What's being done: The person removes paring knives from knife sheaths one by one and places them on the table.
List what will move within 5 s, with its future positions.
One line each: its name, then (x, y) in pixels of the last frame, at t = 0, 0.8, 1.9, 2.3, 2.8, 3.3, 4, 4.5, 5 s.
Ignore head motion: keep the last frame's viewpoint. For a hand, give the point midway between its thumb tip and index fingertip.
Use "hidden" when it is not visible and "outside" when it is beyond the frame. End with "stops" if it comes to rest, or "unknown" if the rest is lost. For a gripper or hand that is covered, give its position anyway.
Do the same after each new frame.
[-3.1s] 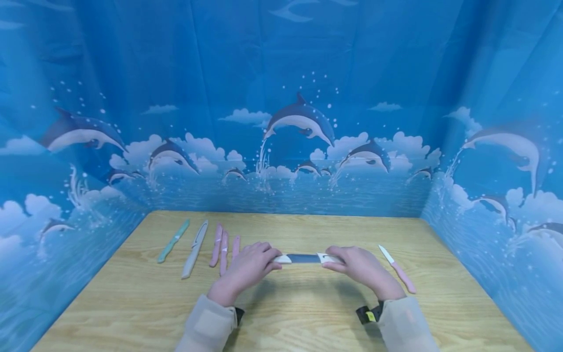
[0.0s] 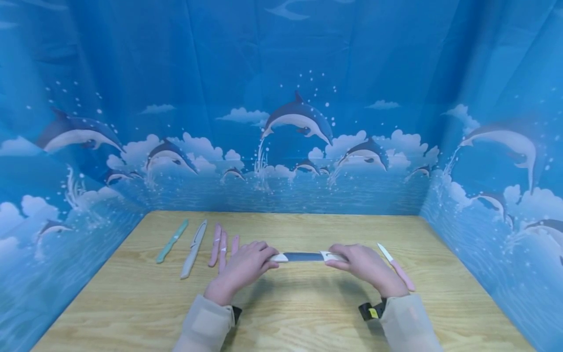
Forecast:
white-handled paring knife: (281, 258) (280, 257) (278, 255) (276, 252) (273, 246) (275, 248) (286, 247) (293, 258) hidden
white knife sheath: (340, 258) (342, 257) (349, 254) (354, 249) (354, 246) (352, 248) (347, 253) (346, 263) (347, 270)
left hand: (277, 261) (277, 260) (275, 259) (273, 256) (270, 252) (272, 253) (281, 255) (290, 264) unknown
right hand: (326, 260) (328, 258) (333, 255) (341, 249) (346, 245) (347, 248) (346, 255) (343, 260) (343, 265)

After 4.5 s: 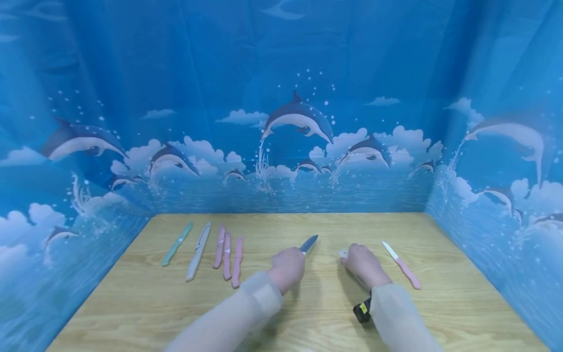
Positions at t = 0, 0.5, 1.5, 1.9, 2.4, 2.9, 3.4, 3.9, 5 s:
white-handled paring knife: (296, 258) hidden hidden (321, 272) (323, 270) stops
white knife sheath: (350, 262) (352, 269) stops

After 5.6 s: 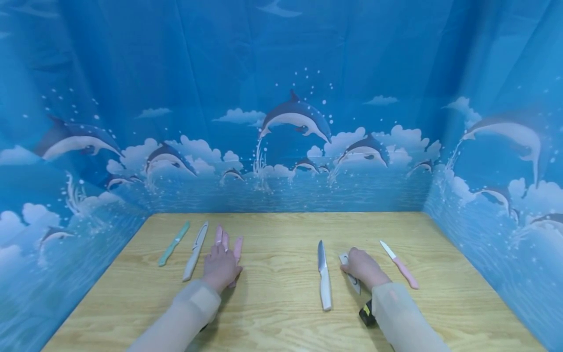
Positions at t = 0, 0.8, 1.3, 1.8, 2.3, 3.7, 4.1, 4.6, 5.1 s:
pink-handled paring knife: (236, 266) (238, 259) (238, 256) (252, 255) (269, 262) (285, 272) stops
pink knife sheath: (238, 247) (251, 248) (252, 246) (269, 244) (289, 252) (302, 267) (304, 270) stops
left hand: (234, 261) (236, 267) (232, 259) (253, 256) (270, 263) (286, 276) stops
right hand: (346, 266) (347, 253) (332, 242) (318, 248) (309, 255) (298, 269) (299, 271) stops

